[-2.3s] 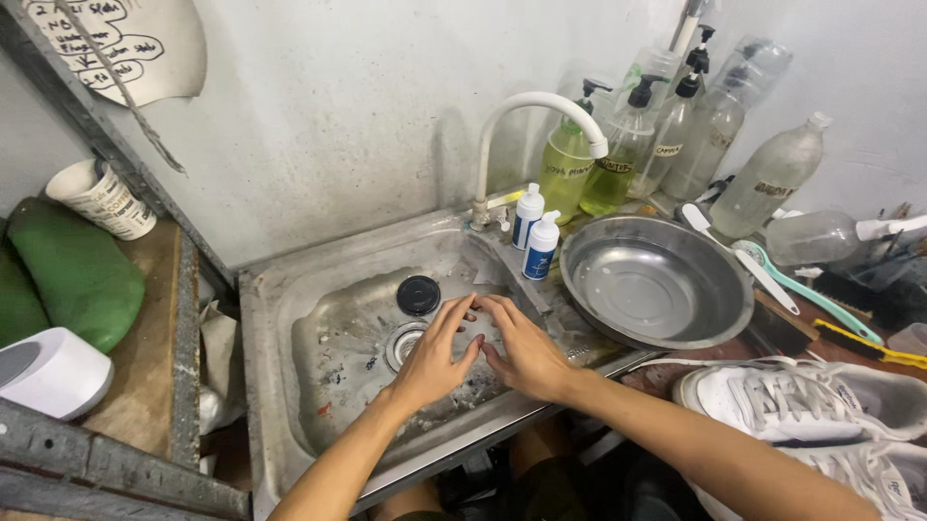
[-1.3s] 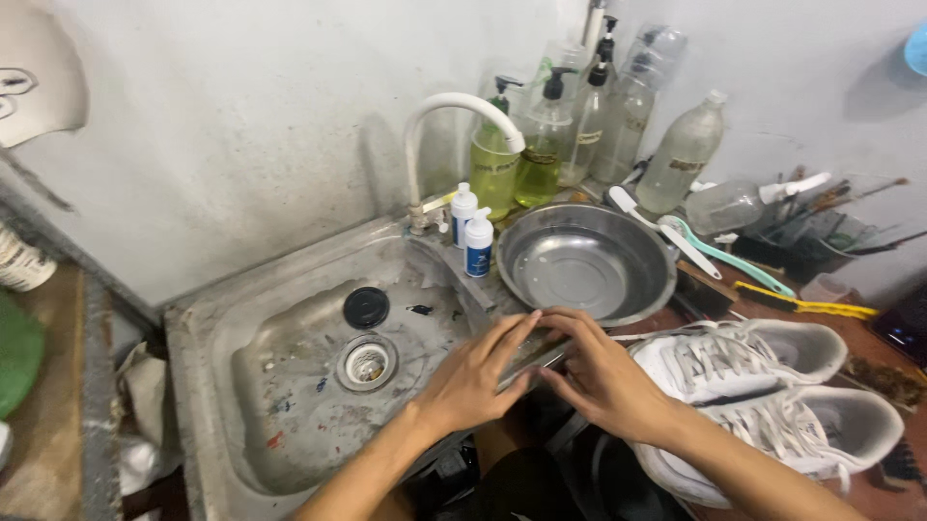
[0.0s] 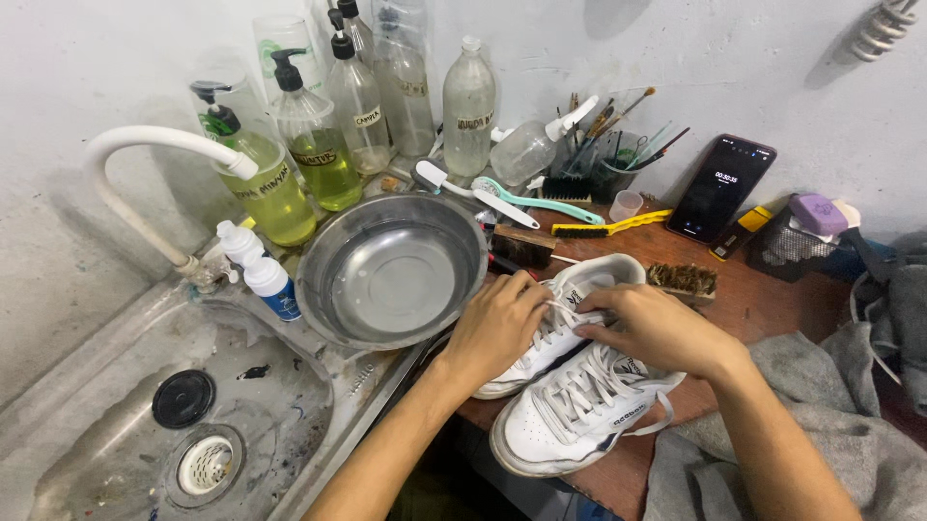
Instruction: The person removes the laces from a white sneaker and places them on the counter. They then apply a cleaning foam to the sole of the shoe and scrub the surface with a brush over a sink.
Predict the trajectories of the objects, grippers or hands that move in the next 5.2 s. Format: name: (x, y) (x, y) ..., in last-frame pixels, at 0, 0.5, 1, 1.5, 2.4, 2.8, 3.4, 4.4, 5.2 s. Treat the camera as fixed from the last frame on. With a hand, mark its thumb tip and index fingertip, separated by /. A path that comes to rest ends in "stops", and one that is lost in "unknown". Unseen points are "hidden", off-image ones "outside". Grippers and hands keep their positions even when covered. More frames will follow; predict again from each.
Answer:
white sneaker: (562, 321) (569, 309) (504, 351) outside outside outside outside outside outside
white shoelace: (556, 313) (566, 294) (502, 357) outside (147, 494) (156, 502) (141, 520) outside (132, 508)
left hand: (543, 311)/(545, 302) (553, 291)/(554, 284) (397, 379)/(411, 352) outside (77, 515)/outside outside (108, 515)/(110, 510) outside outside
right hand: (578, 334)/(579, 318) (597, 303)/(593, 295) (599, 355)/(573, 330) outside (137, 374)/(139, 380) (127, 409)/(132, 405) (116, 479)/(111, 488) (128, 445)/(134, 458) (110, 485)/(112, 481)

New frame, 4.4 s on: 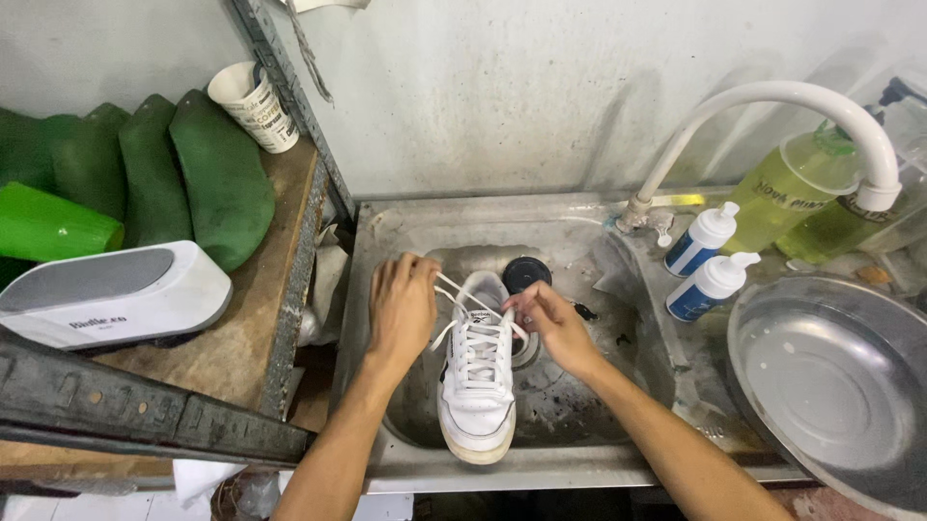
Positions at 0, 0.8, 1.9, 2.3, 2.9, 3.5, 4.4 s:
white sneaker: (478, 369) (481, 370) (522, 362) (522, 362) (524, 362) (523, 365) (514, 358)
white shoelace: (472, 330) (478, 330) (514, 328) (515, 331) (516, 329) (526, 341) (510, 336)
left hand: (432, 276)/(436, 273) (416, 280)/(419, 275) (461, 316)/(490, 307) (466, 314)/(499, 300) (467, 314)/(492, 314) (506, 334)/(498, 320) (474, 312)/(481, 321)
right hand: (524, 298)/(519, 310) (506, 318)/(507, 316) (526, 287)/(543, 300) (526, 309)/(506, 277) (541, 274)/(533, 278) (523, 295)/(537, 268) (529, 286)/(521, 294)

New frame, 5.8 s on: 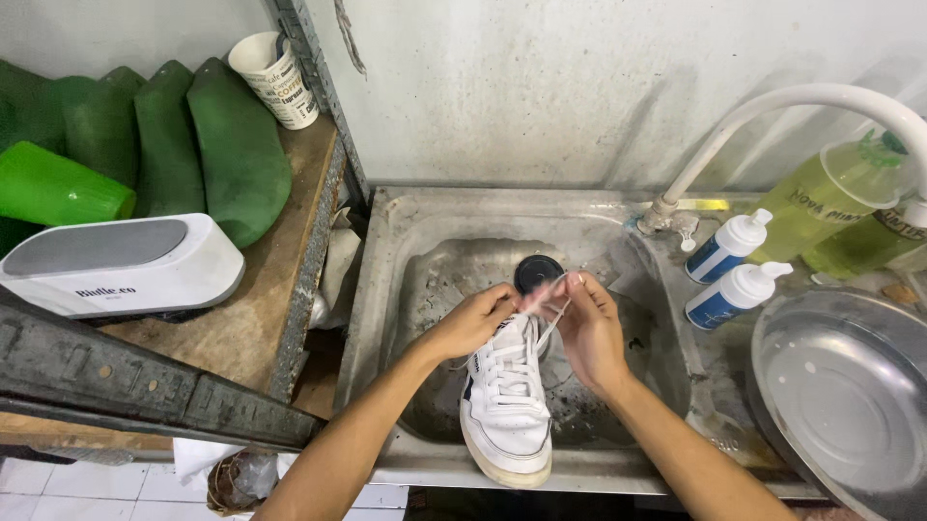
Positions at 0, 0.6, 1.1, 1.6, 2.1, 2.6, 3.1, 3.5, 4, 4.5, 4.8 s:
white shoelace: (521, 352) (516, 352) (517, 363) (516, 371) (517, 357) (514, 369) (506, 376) (511, 370) (503, 356) (501, 355) (504, 370)
left hand: (510, 304)/(521, 314) (512, 306)/(517, 311) (517, 307)/(522, 317) (510, 309)/(506, 326) (508, 315)/(491, 339) (514, 357)/(511, 354) (511, 351)/(504, 349) (505, 338)/(491, 334) (483, 306)/(483, 295) (471, 299)/(475, 313) (517, 362)/(522, 323)
right hand: (570, 272)/(555, 291) (571, 278)/(561, 283) (590, 263)/(585, 274) (510, 345)/(518, 338) (530, 315)/(527, 318) (520, 316)/(522, 337) (524, 329)/(518, 306) (546, 300)/(529, 289) (527, 328)/(523, 332) stops

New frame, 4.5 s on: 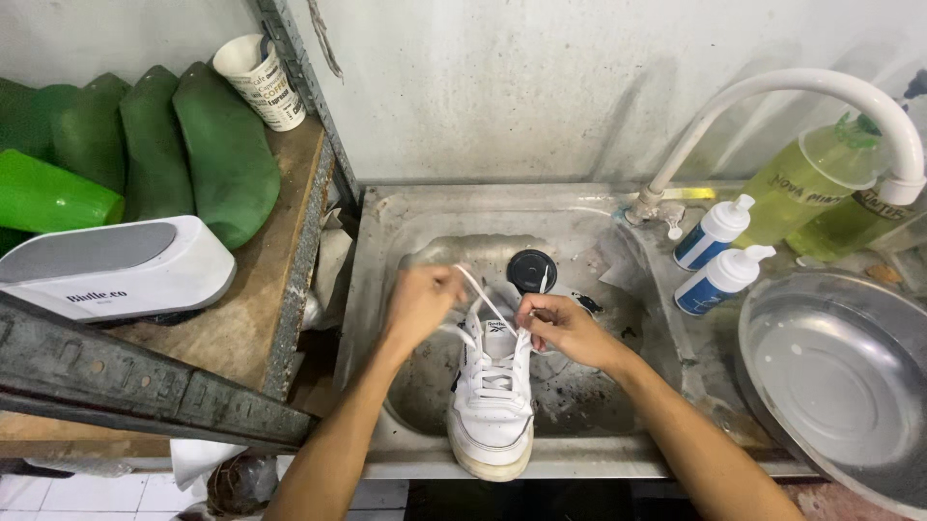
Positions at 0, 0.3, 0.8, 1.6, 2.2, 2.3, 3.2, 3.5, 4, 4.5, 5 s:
white shoelace: (494, 347) (497, 361) (491, 355) (490, 378) (485, 377) (487, 381) (501, 362) (494, 350) (497, 366) (500, 359) (497, 371)
left hand: (462, 293)/(466, 307) (509, 352)/(513, 314) (461, 292)/(454, 293) (458, 338)/(483, 340) (461, 334)/(477, 335) (463, 336)/(477, 345) (470, 333)/(487, 340) (463, 329)/(478, 342) (470, 335)/(482, 342) (471, 332)/(488, 332) (472, 334)/(481, 339)
right hand: (520, 322)/(516, 326) (521, 318)/(518, 327) (521, 320)/(516, 328) (482, 372)/(482, 362) (467, 368)/(473, 345) (478, 371)/(482, 363) (494, 331)/(520, 339) (543, 279)/(510, 274) (479, 359)/(485, 346) (531, 292)/(522, 299) (486, 352)/(489, 342)

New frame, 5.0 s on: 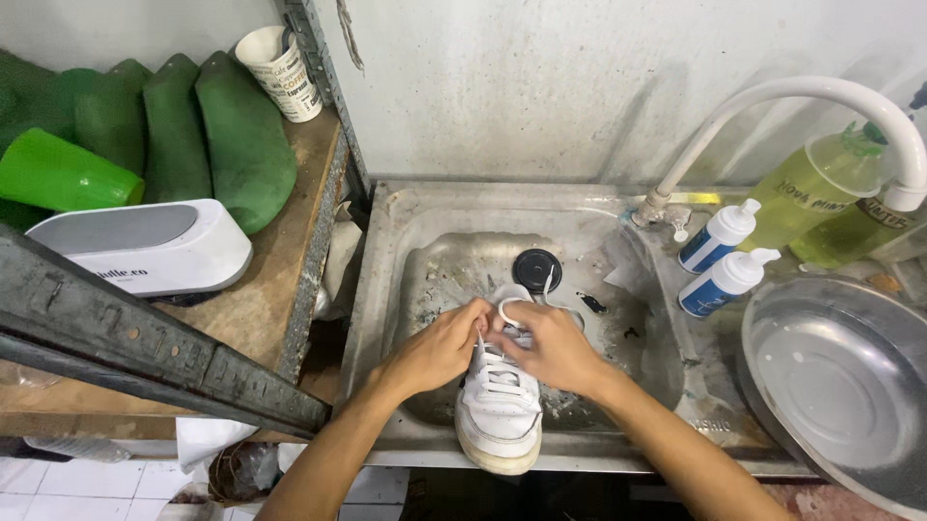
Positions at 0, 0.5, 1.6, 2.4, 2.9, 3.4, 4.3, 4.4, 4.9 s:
white shoelace: (503, 363) (503, 364) (507, 359) (513, 361) (526, 344) (514, 372) (517, 372) stops
left hand: (479, 327)/(488, 332) (480, 332)/(491, 335) (473, 354)/(474, 347) (475, 339)/(498, 333) (523, 365)/(507, 354) (505, 355)/(518, 331) (528, 352)/(530, 347) stops
right hand: (492, 345)/(495, 335) (499, 359)/(505, 358) (505, 345)/(512, 351) (501, 356)/(500, 352) (543, 285)/(543, 276) (518, 320)/(532, 337) (519, 323)/(541, 334) stops

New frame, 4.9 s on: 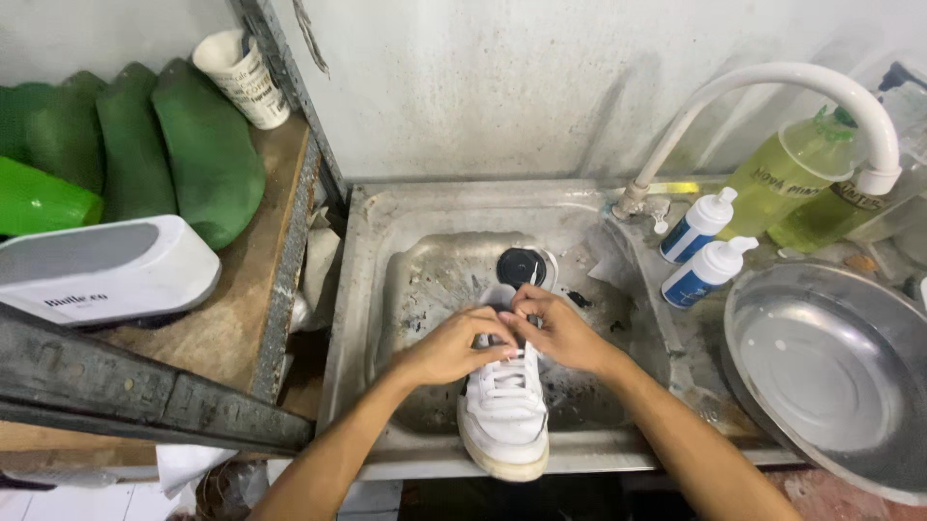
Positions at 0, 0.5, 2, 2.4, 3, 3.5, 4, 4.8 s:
white shoelace: (508, 372) (514, 368) (502, 342) (513, 367) (504, 353) (509, 355) (508, 356) (487, 352)
left hand: (513, 355)/(514, 353) (520, 357)/(518, 351) (468, 294)/(472, 294) (521, 352)/(523, 340) (474, 312)/(478, 317) (512, 348)/(512, 327) (509, 352)/(501, 349) (473, 289)/(454, 271)
right hand: (505, 319)/(529, 334) (507, 306)/(529, 336) (510, 306)/(536, 329) (510, 305)/(531, 331) (511, 306)/(534, 331) (517, 298)/(533, 332) (514, 303)/(532, 333) (493, 371)/(511, 361)

